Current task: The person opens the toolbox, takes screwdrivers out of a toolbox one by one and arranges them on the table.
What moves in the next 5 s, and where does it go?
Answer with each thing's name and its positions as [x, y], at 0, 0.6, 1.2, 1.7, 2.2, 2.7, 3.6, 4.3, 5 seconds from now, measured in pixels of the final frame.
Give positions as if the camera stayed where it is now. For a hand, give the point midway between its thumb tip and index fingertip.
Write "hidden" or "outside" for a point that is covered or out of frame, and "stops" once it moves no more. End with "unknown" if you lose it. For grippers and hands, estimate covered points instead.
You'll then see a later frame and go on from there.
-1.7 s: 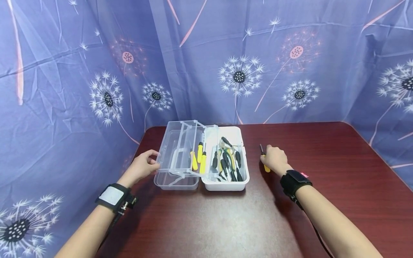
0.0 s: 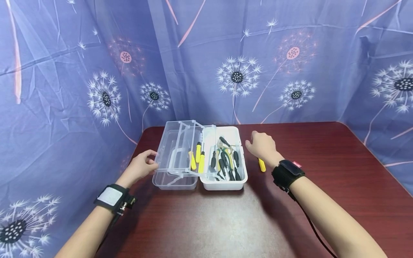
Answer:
yellow-handled screwdriver: [202, 160] [202, 160] [202, 160] [202, 160] [202, 160] [201, 162] [203, 162] [208, 161] [211, 156]
right hand: [253, 143] [241, 139] [223, 142] [211, 146] [206, 151] [206, 153] [206, 152] [206, 151] [208, 145]

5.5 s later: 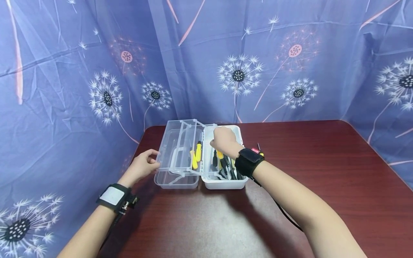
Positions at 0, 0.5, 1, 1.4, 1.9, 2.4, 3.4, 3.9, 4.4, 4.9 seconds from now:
yellow-handled screwdriver: [219, 153] [231, 153] [241, 152] [248, 153] [260, 151] [272, 154] [278, 158] [277, 160] stops
right hand: [219, 142] [228, 142] [240, 142] [247, 144] [258, 146] [268, 147] [276, 152] [273, 156] stops

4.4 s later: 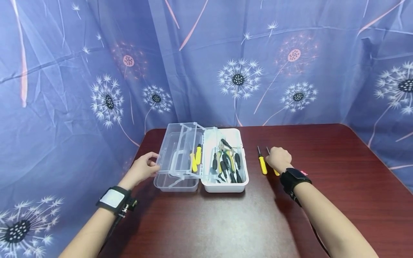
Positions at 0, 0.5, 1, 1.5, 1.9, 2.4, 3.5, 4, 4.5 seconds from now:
right hand: [273, 160] [273, 159] [274, 157] [271, 150] [260, 146] [242, 143] [213, 143] [204, 146] [202, 148]

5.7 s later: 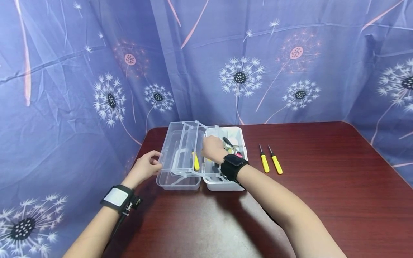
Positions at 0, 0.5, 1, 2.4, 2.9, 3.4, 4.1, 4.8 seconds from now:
yellow-handled screwdriver: hidden [205, 145] [207, 148] [226, 138] [242, 139] [258, 141] [278, 141] [288, 145]
right hand: [207, 151] [209, 150] [210, 148] [231, 142] [247, 141] [263, 145] [282, 145] [292, 149]

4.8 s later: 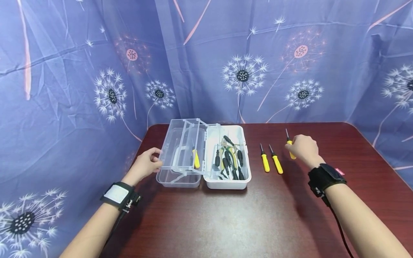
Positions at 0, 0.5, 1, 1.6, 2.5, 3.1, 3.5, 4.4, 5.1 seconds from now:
yellow-handled screwdriver: [290, 145] [288, 155] [286, 159] [285, 158] [283, 162] stops
right hand: [294, 150] [291, 159] [289, 162] [290, 162] [284, 152] [272, 148] [263, 144] [241, 138] [223, 140]

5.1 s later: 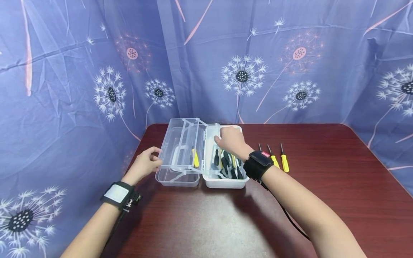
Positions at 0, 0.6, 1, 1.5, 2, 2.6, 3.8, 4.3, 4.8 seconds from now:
right hand: [222, 139] [218, 145] [217, 148] [216, 153] [215, 155] [216, 153] [216, 156] [216, 155] [215, 153]

